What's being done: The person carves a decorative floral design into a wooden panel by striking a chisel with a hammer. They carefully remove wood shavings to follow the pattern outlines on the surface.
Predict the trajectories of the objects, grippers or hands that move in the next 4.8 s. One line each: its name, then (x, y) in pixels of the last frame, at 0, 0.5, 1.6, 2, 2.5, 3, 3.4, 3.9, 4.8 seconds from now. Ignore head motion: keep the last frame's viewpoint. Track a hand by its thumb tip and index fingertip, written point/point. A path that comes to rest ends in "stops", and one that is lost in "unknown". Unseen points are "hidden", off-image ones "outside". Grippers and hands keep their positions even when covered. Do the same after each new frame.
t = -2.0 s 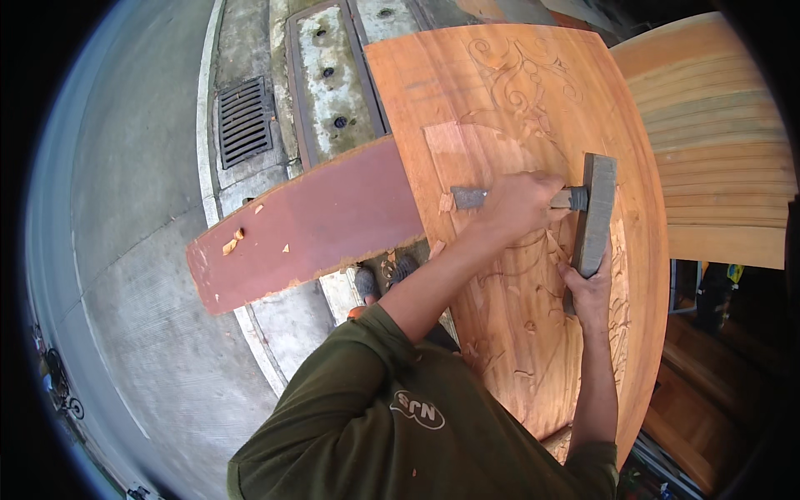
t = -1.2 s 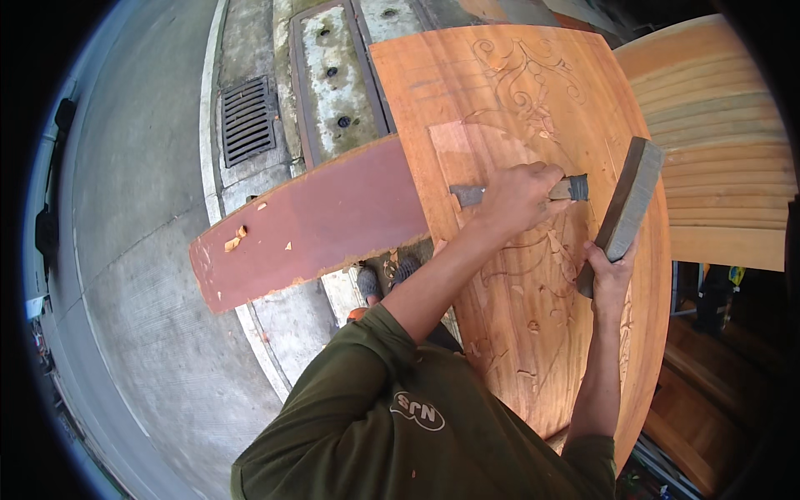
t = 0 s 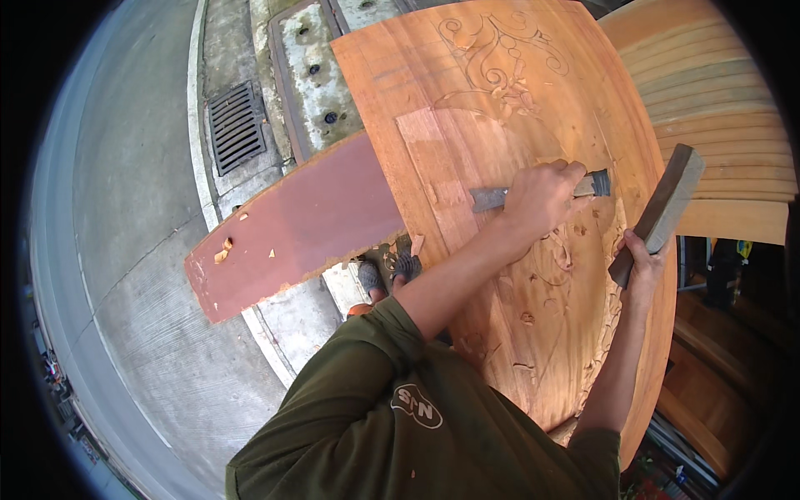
wide chisel with wooden handle: (540, 191) (536, 187) (520, 185) (519, 184) (513, 184) (513, 184) (509, 185) (501, 185) (516, 198)
dark wooden block mallet: (659, 215) (641, 203) (601, 194) (601, 200) (639, 192) (646, 199) (590, 193) (613, 193) (611, 206)
left hand: (588, 202)/(574, 181) (584, 198)/(571, 173) (573, 188)/(559, 165) (570, 188)/(556, 166) (566, 189)/(551, 167) (564, 189)/(549, 166) (560, 186)/(545, 165) (550, 188)/(537, 164) (568, 204)/(555, 179)
right hand: (623, 237)/(643, 218) (620, 229)/(643, 216) (590, 236)/(627, 193) (591, 234)/(627, 196) (608, 226)/(638, 191) (612, 217)/(639, 200) (594, 224)/(624, 194) (590, 226)/(617, 192) (594, 244)/(627, 205)

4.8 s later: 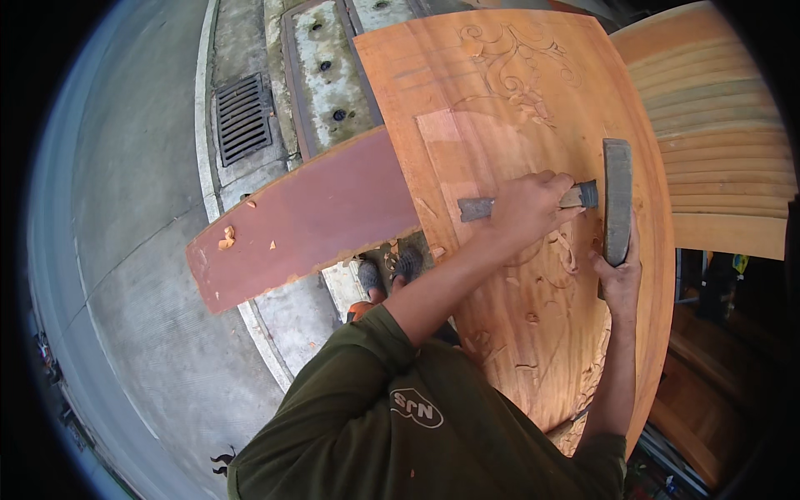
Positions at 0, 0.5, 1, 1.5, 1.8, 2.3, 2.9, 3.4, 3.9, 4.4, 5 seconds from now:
wide chisel with wooden handle: (528, 201) (523, 194) (519, 202) (537, 218) (529, 216) (520, 212) (437, 287) (306, 222) (299, 218) (286, 216) (290, 206)
dark wooden block mallet: (616, 214) (654, 208) (606, 211) (679, 234) (657, 223) (599, 218) (596, 251) (587, 292) stops
left hand: (577, 209)/(566, 185) (574, 198)/(560, 174) (575, 211)/(565, 178) (584, 229)/(576, 203) (576, 224)/(568, 199) (571, 218)/(562, 195) (479, 299)/(484, 266) (328, 234)/(290, 201) (321, 226)/(286, 196) (308, 220)/(278, 199) (310, 208)/(284, 191)
right hand: (599, 249)/(631, 213) (602, 236)/(628, 205) (585, 253)/(618, 212) (643, 249)/(664, 237) (620, 244)/(643, 227) (590, 253)/(617, 223) (571, 301)/(618, 260) (579, 323)/(619, 309) (583, 318)/(617, 310) (586, 323)/(614, 314) (591, 317)/(611, 309)

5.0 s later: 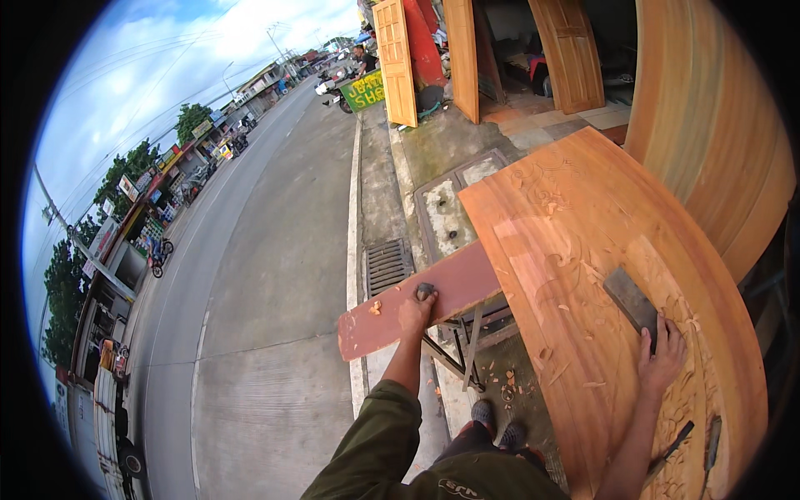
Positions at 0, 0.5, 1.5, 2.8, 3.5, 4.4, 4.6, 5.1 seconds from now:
wide chisel with wooden handle: (424, 294) (427, 294) (424, 294) (421, 293) (420, 297) (510, 280) (561, 255) (571, 227)
dark wooden block mallet: (632, 306) (635, 305) (634, 304) (631, 304) (633, 307) (642, 320) (647, 327) (687, 240)
left hand: (437, 294)/(421, 286) (439, 295)/(421, 287) (437, 294)/(423, 289) (433, 294)/(418, 290) (433, 296)/(420, 292) (541, 281)/(533, 261) (597, 254)/(585, 237) (601, 222)/(587, 211)
right hand: (650, 332)/(663, 316) (652, 330)/(665, 316) (651, 329)/(663, 316) (650, 327)/(662, 313) (644, 336)/(663, 316) (641, 343)/(677, 317) (645, 353)/(679, 330) (665, 273)/(685, 262)

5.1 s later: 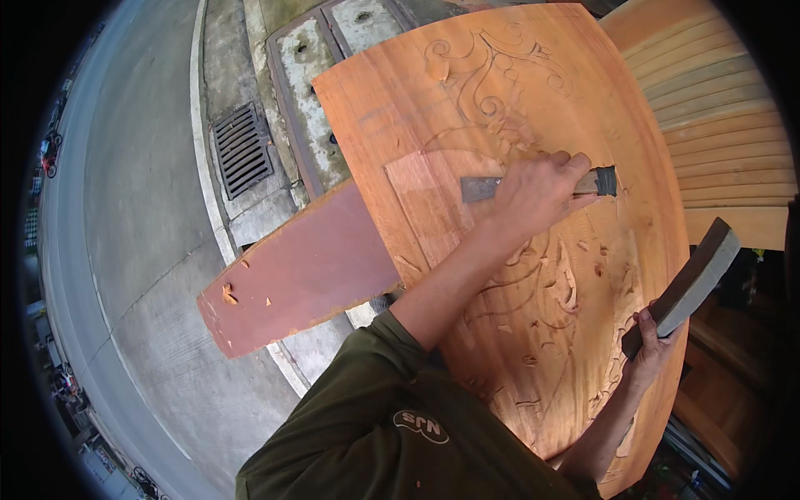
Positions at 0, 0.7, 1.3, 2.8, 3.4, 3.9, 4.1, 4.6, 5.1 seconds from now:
wide chisel with wooden handle: (539, 185) (538, 180) (532, 177) (525, 179) (516, 176) (515, 177) (508, 178) stops
dark wooden block mallet: (684, 286) (665, 208) (680, 206) (688, 210) (637, 193) (689, 202) (610, 193) (672, 187) (646, 187)
left hand: (594, 203)/(575, 171) (585, 192)/(570, 167) (583, 184)/(564, 163) (577, 186)/(557, 163) (572, 183)/(548, 160) (571, 182)/(547, 162) (567, 182)/(541, 162) (562, 184)/(537, 160) (560, 182)/(533, 161)
right hand: (646, 313)/(667, 298) (618, 245)/(653, 212) (647, 226)/(669, 212) (656, 215)/(681, 203) (617, 243)/(634, 220) (654, 211)/(674, 202) (602, 248)/(633, 192) (635, 218)/(658, 196) (607, 218)/(634, 194)

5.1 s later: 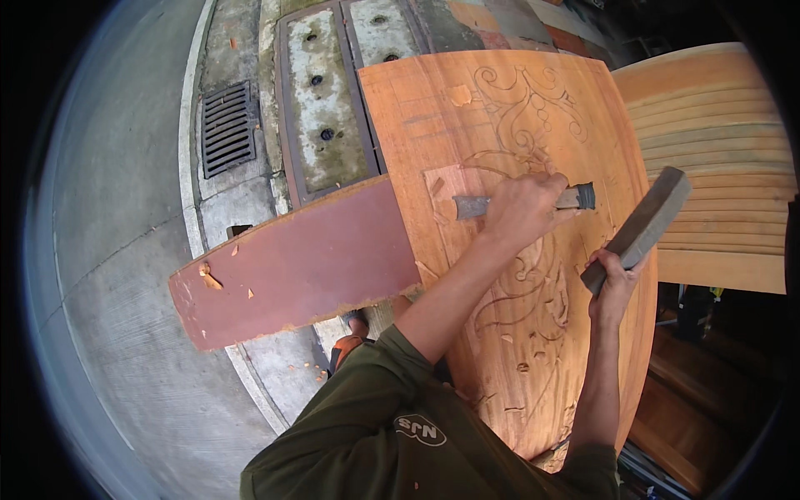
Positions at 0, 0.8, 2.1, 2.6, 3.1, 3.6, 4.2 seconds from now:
wide chisel with wooden handle: (525, 201) (515, 199) (509, 191) (506, 194) (539, 216) (525, 179) (517, 175)
dark wooden block mallet: (639, 229) (588, 221) (641, 216) (587, 209) (627, 232) (631, 206) (641, 195)
left hand: (574, 215)/(554, 194) (567, 213)/(550, 188) (563, 200)/(542, 169) (559, 202)/(537, 176) (594, 234)/(578, 205) (579, 190)/(557, 165) (572, 183)/(551, 159)
right hand: (604, 250)/(627, 233) (566, 269)/(600, 224) (596, 243)/(627, 213) (575, 255)/(604, 204) (592, 265)/(624, 235) (607, 239)/(626, 218) (614, 225)/(635, 201)

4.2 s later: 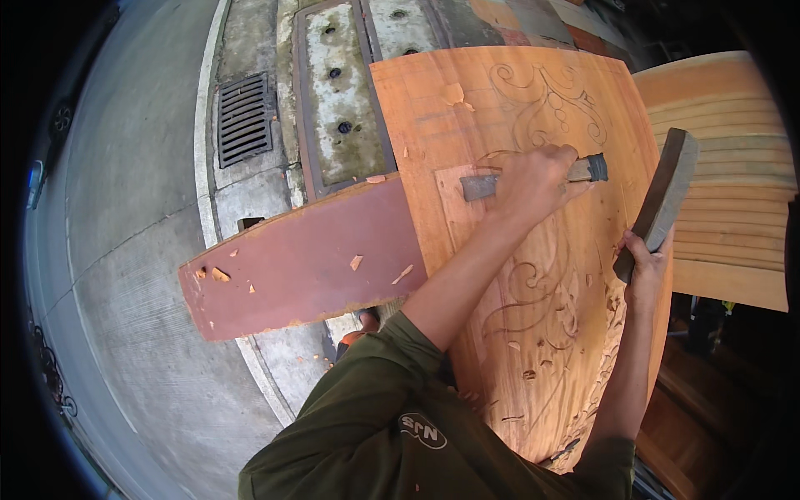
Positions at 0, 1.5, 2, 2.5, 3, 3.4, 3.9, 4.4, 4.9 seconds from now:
wide chisel with wooden handle: (534, 177) (519, 173) (514, 175) (546, 205) (539, 192) (512, 177) (540, 192) (531, 188) (526, 184)
dark wooden block mallet: (659, 204) (660, 196) (597, 191) (637, 223) (630, 218) (625, 209) (662, 212) (617, 207) (661, 205)
left hand: (590, 189)/(569, 163) (576, 182)/(555, 153) (573, 182)/(548, 156) (601, 216)/(581, 190) (593, 204)/(573, 178) (572, 185)/(547, 162) (597, 203)/(570, 181) (586, 199)/(563, 176) (583, 193)/(558, 170)
right hand: (630, 234)/(653, 210) (631, 215)/(655, 198) (590, 234)/(618, 190) (601, 264)/(635, 230) (611, 254)/(638, 231) (604, 255)/(637, 210) (626, 245)/(654, 220) (599, 255)/(631, 212) (630, 230)/(651, 211)

